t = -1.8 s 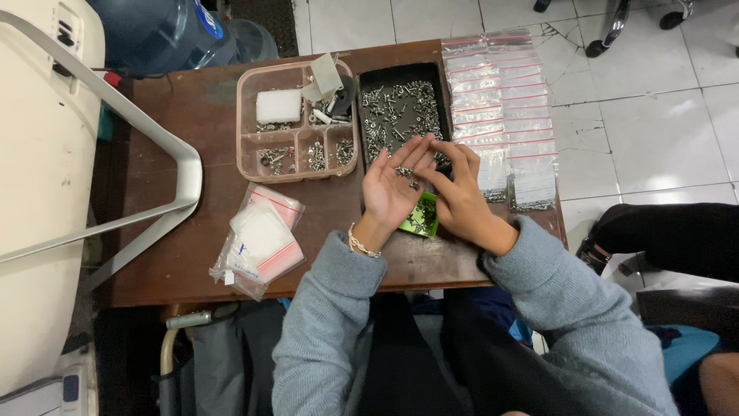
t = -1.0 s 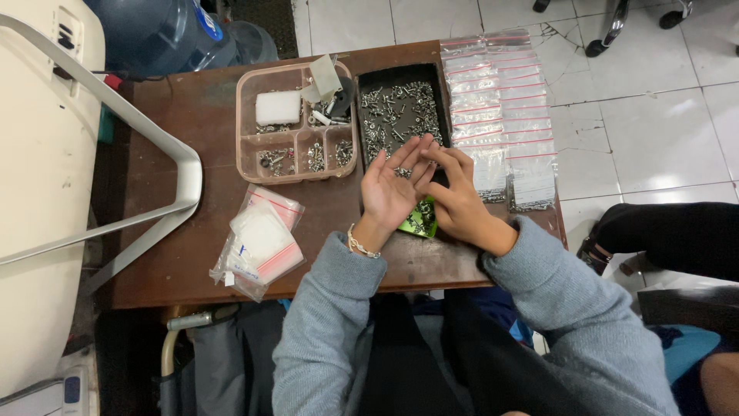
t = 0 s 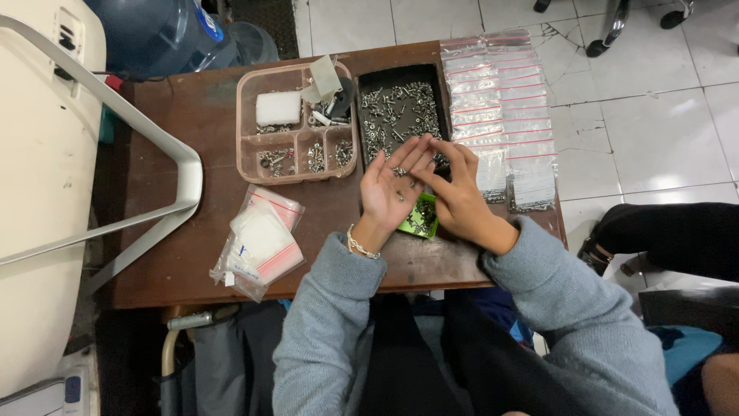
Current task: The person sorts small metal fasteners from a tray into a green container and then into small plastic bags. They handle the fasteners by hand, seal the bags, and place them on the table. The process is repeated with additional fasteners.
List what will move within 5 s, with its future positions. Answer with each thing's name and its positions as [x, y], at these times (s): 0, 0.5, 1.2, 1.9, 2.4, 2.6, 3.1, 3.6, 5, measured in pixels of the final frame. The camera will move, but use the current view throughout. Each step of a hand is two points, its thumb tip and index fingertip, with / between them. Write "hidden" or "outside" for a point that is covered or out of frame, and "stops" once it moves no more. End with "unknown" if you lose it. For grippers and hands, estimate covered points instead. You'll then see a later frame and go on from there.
handful of small metal fasteners: [402, 178] [400, 173] [401, 174] [401, 187] [399, 188] [400, 190] [402, 197] [418, 214] [418, 214]
left hand: [382, 149]/[416, 137] [381, 149]/[417, 138] [383, 149]/[420, 137] [383, 149]/[419, 137] [383, 149]/[419, 138] [385, 149]/[421, 138] [386, 149]/[423, 138] [390, 150]/[430, 142] [346, 153]/[375, 158]
right hand: [444, 185]/[412, 173] [431, 195]/[395, 188] [440, 187]/[407, 178] [439, 190]/[410, 179] [440, 195]/[407, 184] [434, 196]/[395, 184] [436, 196]/[405, 192] [445, 186]/[418, 186] [418, 155]/[415, 161]

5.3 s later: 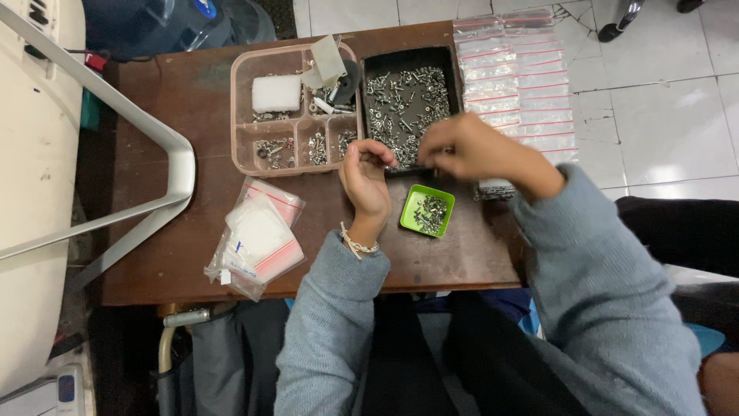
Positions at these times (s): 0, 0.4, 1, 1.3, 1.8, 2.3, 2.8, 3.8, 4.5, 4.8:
left hand: [349, 146]/[381, 152] [353, 144]/[382, 150] [357, 141]/[384, 144] [355, 142]/[381, 145] [352, 142]/[377, 143] [353, 141]/[378, 143] [352, 142]/[377, 144] [345, 161]/[372, 162] [277, 283]/[264, 271] [271, 288]/[252, 278]
right hand: [431, 161]/[425, 168] [431, 199]/[420, 203] [431, 195]/[420, 201] [434, 180]/[411, 184] [430, 151]/[411, 148] [430, 142]/[417, 143] [428, 203]/[407, 207] [414, 119]/[407, 115] [299, 267]/[291, 256] [292, 255]/[294, 254]

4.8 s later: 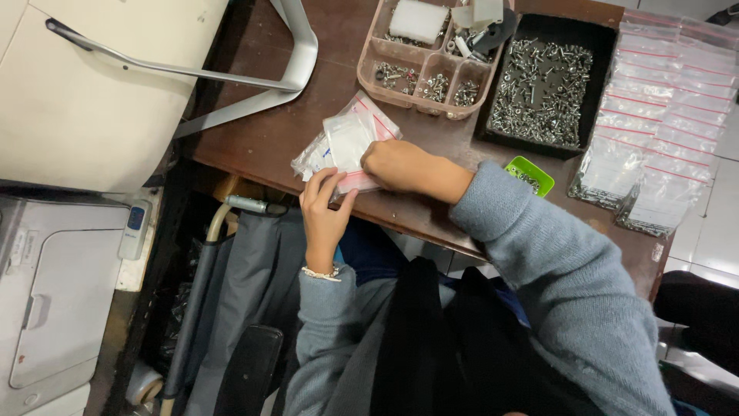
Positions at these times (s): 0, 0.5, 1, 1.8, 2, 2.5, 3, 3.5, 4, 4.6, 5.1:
stack of loose zip bags: [349, 146] [349, 146] [349, 144] [463, 55] [454, 74] [365, 142] stops
clear packet of zip bags with blue mark: [339, 141] [339, 141] [338, 138] [321, 122] [350, 141] [348, 153] stops
small clear zip bag with white label: hidden hidden hidden hidden hidden hidden [386, 133] [389, 133] [487, 107] [570, 72] [559, 70]
left hand: [357, 191]/[345, 175] [344, 185]/[341, 186] [332, 188]/[326, 179] [299, 148]/[302, 140] [364, 167]/[363, 165] [364, 150]/[344, 131] [392, 171]/[362, 132] [391, 172]/[349, 126] [461, 120]/[470, 110] [576, 106]/[578, 85] [566, 94]/[564, 84]
right hand: [375, 174]/[377, 174] [367, 175]/[368, 168] [364, 174]/[362, 165] [521, 42]/[501, 31] [501, 47]/[487, 22] [402, 142]/[395, 99] [412, 129]/[406, 106] [405, 128]/[404, 122] [526, 91]/[516, 88] [583, 97]/[593, 84] [577, 102]/[587, 84]

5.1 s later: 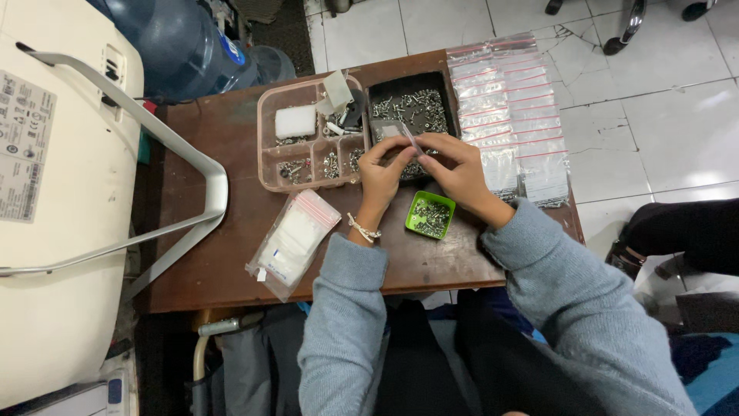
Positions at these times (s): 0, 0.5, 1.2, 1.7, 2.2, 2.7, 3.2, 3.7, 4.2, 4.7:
left hand: [413, 147]/[409, 139] [415, 152]/[408, 142] [419, 153]/[415, 144] [421, 152]/[419, 143] [426, 156]/[420, 142] [426, 155]/[418, 141] [417, 152]/[411, 146] stops

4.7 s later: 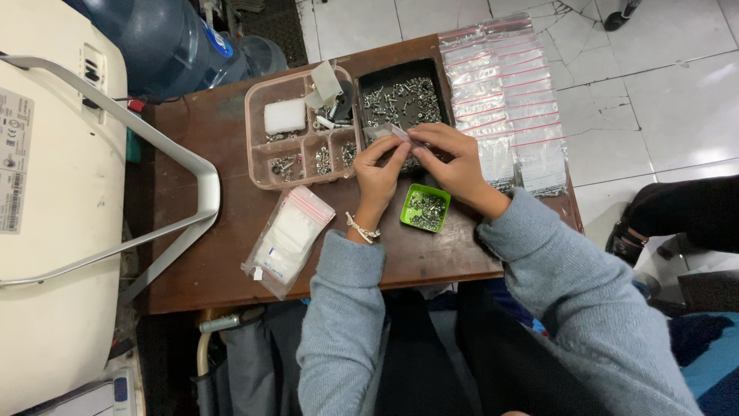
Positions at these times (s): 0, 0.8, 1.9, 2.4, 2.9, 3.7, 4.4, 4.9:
small clear zip bag with white label: [387, 135] [386, 137] [396, 127] [406, 122] [409, 134] [411, 145] [409, 153] [371, 143]
left hand: [408, 142]/[407, 140] [409, 146]/[406, 147] [407, 145]/[407, 156] [409, 147]/[407, 158] [409, 148]/[407, 162] [415, 167]/[406, 111] [417, 153]/[411, 126] [405, 139]/[366, 121]
right hand: [413, 149]/[410, 135] [414, 146]/[410, 142] [414, 149]/[416, 151] [419, 151]/[423, 155] [424, 152]/[429, 158] [426, 146]/[414, 152] [404, 165]/[408, 142] [431, 200]/[439, 194]

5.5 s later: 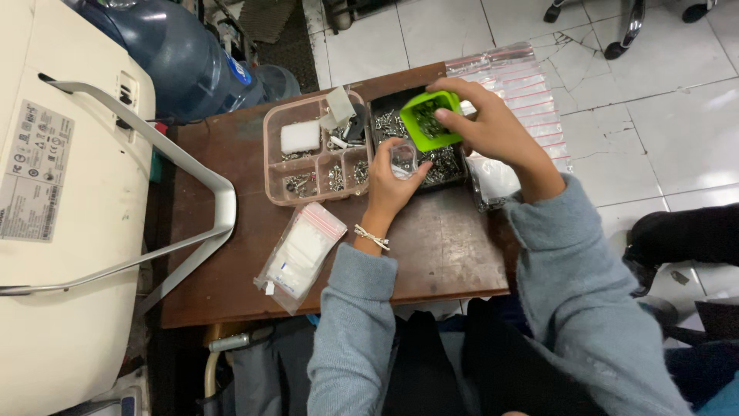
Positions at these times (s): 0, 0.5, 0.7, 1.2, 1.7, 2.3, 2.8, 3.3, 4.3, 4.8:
small green plastic container: [433, 121] [401, 120] [400, 114] [400, 119] [399, 123] [398, 123] [398, 136] [406, 117] stops
small clear zip bag with white label: [402, 161] [399, 160] [398, 158] [398, 159] [396, 160] [398, 160] [397, 164] [396, 161] [399, 127] [411, 123]
handful of small metal fasteners: [432, 119] [401, 130] [398, 123] [399, 128] [397, 133] [398, 152] [396, 165] [396, 166] [412, 159] [417, 153]
left hand: [430, 165]/[401, 141] [429, 164]/[395, 144] [426, 161]/[393, 140] [426, 160]/[395, 143] [424, 159]/[394, 140] [424, 159]/[389, 134] [422, 161]/[388, 131] [424, 162]/[393, 140] [411, 158]/[402, 158] [409, 157]/[396, 141]
right hand: [437, 111]/[428, 84] [407, 125]/[393, 97] [407, 120]/[395, 91] [404, 129]/[392, 99] [405, 136]/[390, 105] [404, 137]/[388, 108] [407, 152]/[383, 128] [400, 158]/[393, 139] [422, 160]/[437, 151] [421, 156]/[425, 148]

